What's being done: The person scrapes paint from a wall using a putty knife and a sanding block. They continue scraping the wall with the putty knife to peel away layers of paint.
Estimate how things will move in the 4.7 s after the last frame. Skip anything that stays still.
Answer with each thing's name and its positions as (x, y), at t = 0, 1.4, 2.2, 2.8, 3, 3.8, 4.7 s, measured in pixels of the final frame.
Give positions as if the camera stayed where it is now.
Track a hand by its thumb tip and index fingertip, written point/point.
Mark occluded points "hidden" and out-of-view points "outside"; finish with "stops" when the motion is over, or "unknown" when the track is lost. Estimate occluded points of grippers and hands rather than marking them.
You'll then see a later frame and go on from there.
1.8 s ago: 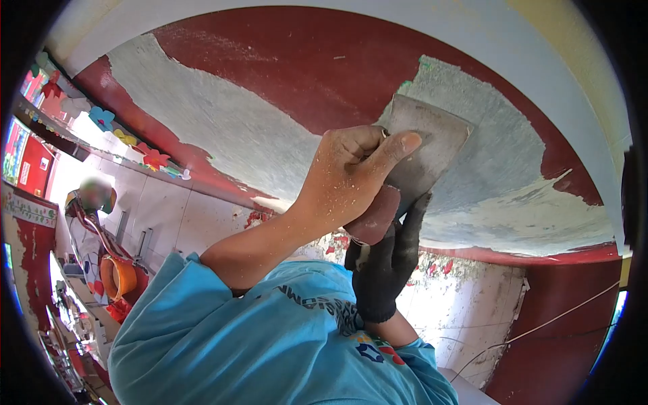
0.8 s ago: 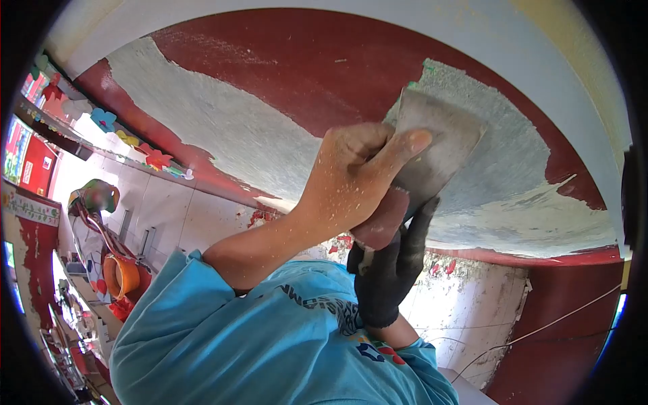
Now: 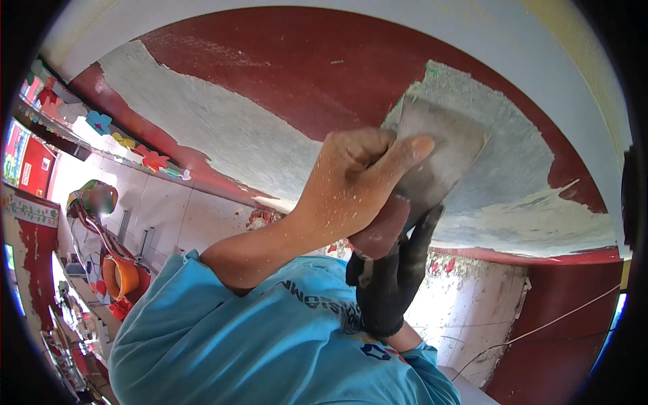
wide metal putty knife: (428, 180) (388, 202) (376, 200) stops
reddish-brown sanding block: (383, 229) (351, 239) (337, 245) (346, 237) (344, 241) (349, 238) (346, 235)
left hand: (428, 143)/(396, 185) (382, 183)/(375, 203) (363, 181)/(362, 199) (371, 171)/(366, 195) (368, 181)/(365, 198) (379, 174)/(369, 196) (374, 171)/(363, 198)
right hand: (390, 239)/(432, 202) (364, 244)/(393, 219) (363, 239)/(394, 213) stops

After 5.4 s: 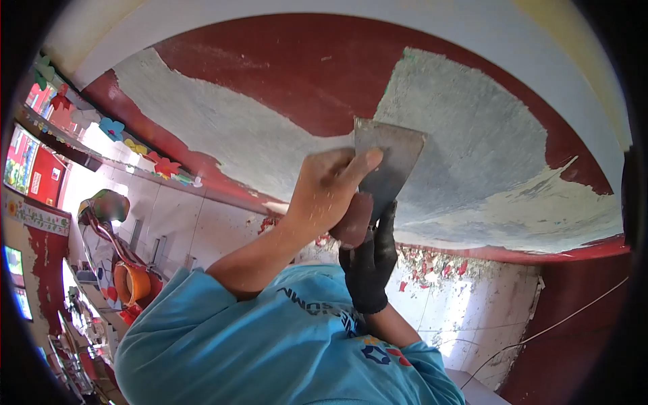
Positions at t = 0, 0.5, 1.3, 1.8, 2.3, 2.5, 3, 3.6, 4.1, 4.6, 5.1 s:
wide metal putty knife: (383, 181) (387, 188) (390, 184) (387, 190) (393, 186) (396, 182) (389, 187) (395, 183) (390, 185) (385, 175) (389, 172)
reddish-brown sanding block: (352, 221) (353, 236) (357, 230) (354, 236) (357, 236) (361, 229) (355, 234) (360, 231) (356, 235) (355, 222) (358, 219)
left hand: (372, 158)/(362, 189) (376, 174)/(371, 188) (377, 172)/(366, 196) (381, 174)/(378, 188) (380, 178)/(376, 195) (381, 169)/(380, 188) (380, 172)/(380, 188) (391, 160)/(383, 186) (383, 163)/(382, 183) (378, 158)/(372, 177) (382, 154)/(372, 174)
right hand: (366, 231)/(381, 203) (366, 231)/(396, 203) (374, 231)/(391, 200) (373, 231)/(397, 201) (372, 231)/(403, 198) (369, 233)/(396, 198) (372, 233)/(402, 200) (380, 227)/(408, 192) (369, 235)/(399, 202) (371, 223)/(397, 189) (372, 226)/(395, 191)

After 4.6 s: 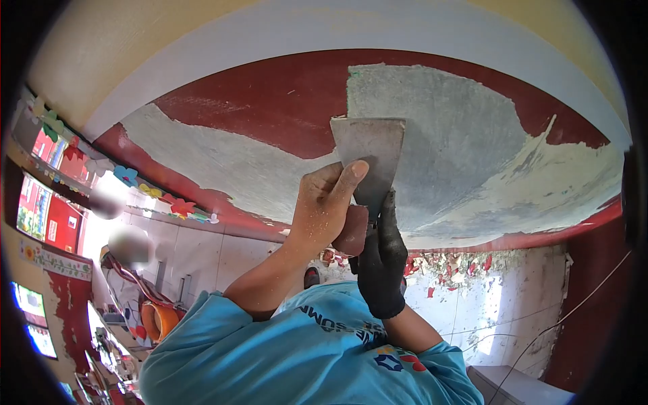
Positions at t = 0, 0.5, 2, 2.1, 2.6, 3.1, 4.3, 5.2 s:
wide metal putty knife: (373, 182) (376, 179) (382, 179) (386, 179) (391, 168) (388, 184) (369, 205) (373, 203)
reddish-brown sanding block: (351, 230) (354, 226) (358, 226) (362, 228) (366, 218) (361, 226) (341, 243) (345, 241)
left hand: (360, 167)/(362, 186) (363, 163)/(361, 184) (368, 161)/(362, 195) (371, 163)/(375, 188) (370, 147)/(384, 167) (372, 160)/(382, 192) (342, 182)/(345, 217) (349, 180)/(352, 213)
right hand: (369, 229)/(388, 193) (370, 232)/(386, 195) (377, 231)/(398, 193) (379, 231)/(401, 191) (382, 219)/(403, 177) (383, 230)/(404, 194) (374, 250)/(392, 214) (373, 245)/(400, 212)

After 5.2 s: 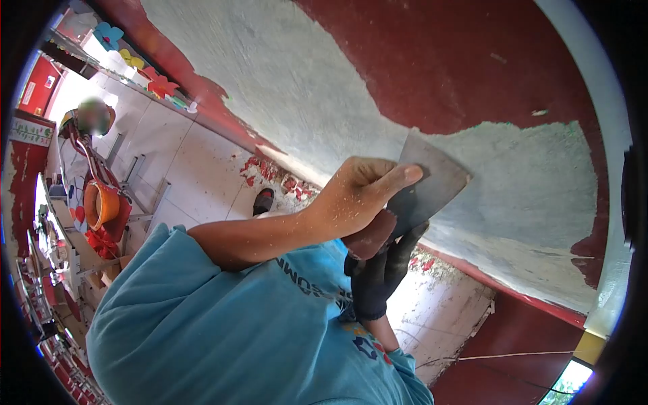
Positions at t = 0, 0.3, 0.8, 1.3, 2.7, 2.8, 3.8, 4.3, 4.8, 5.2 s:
wide metal putty knife: (415, 202) (413, 201) (417, 199) (410, 202) (419, 197) (420, 197) (426, 199) (425, 195) (411, 199) (428, 207)
reddish-brown sanding block: (371, 235) (369, 235) (372, 233) (365, 234) (375, 230) (378, 227) (386, 232) (385, 227) (370, 234) (384, 243)
left hand: (414, 170)/(391, 204) (415, 172)/(404, 204) (416, 169)/(412, 191) (409, 169)/(403, 195) (415, 165)/(408, 190) (417, 171)/(407, 191) (429, 172)/(406, 198) (420, 167)/(412, 192) (415, 169)/(397, 197) (431, 181)/(411, 208)
right hand: (385, 240)/(428, 220) (380, 242)/(420, 218) (379, 237)/(415, 212) (382, 239)/(416, 212) (378, 234)/(420, 210) (373, 232)/(418, 207) (389, 237)/(422, 210) (391, 236)/(424, 207) (387, 229)/(414, 205) (406, 241)/(422, 213)

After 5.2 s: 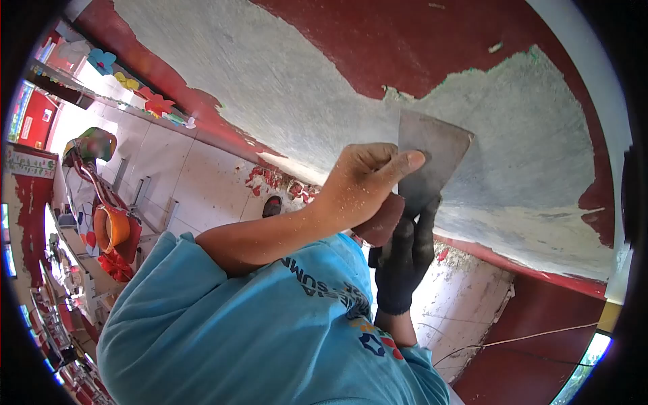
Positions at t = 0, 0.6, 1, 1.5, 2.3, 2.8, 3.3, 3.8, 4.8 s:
wide metal putty knife: (422, 180) (430, 183) (428, 172) (410, 175) (427, 189) (449, 180) (443, 178) (428, 184) (412, 185)
reddish-brown sanding block: (381, 220) (386, 221) (386, 212) (371, 215) (390, 219) (403, 212) (397, 207) (384, 215) (367, 211)
left hand: (418, 151)/(404, 182) (422, 158)/(417, 181) (419, 145)/(414, 177) (401, 144)/(397, 172) (425, 154)/(417, 185) (447, 144)/(422, 185) (437, 136)/(412, 179) (427, 145)/(399, 184) (409, 137)/(400, 173)
right hand: (405, 218)/(419, 189) (422, 226)/(440, 193) (413, 221)/(433, 188) (400, 211)/(419, 180) (399, 243)/(431, 212) (410, 236)/(449, 207) (406, 233)/(452, 199) (394, 235)/(441, 201) (382, 228)/(429, 196)

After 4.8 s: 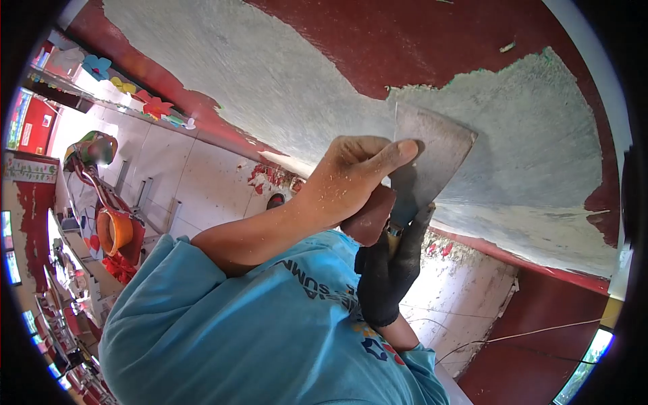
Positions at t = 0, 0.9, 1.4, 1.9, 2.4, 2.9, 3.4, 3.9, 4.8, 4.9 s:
wide metal putty knife: (416, 186) (398, 177) (415, 162) (417, 171) (404, 159) (411, 161) (445, 154) (428, 182) (422, 177) (425, 166)
reddish-brown sanding block: (370, 216) (358, 210) (376, 203) (379, 206) (374, 198) (383, 194) (409, 191) (392, 207) (381, 208) (385, 197)
left hand: (412, 139)/(403, 175) (396, 138)/(389, 173) (407, 115)/(406, 149) (414, 127)/(407, 161) (398, 113)/(399, 150) (410, 100)/(415, 141) (442, 117)/(439, 161) (423, 125)/(420, 168) (410, 128)/(398, 176) (415, 114)/(400, 162)
right hand: (385, 230)/(433, 197) (365, 225)/(404, 193) (383, 218)/(432, 182) (386, 226)/(432, 188) (374, 219)/(404, 180) (375, 224)/(398, 192) (408, 215)/(459, 171) (383, 244)/(417, 199) (391, 224)/(444, 187) (389, 224)/(441, 186)

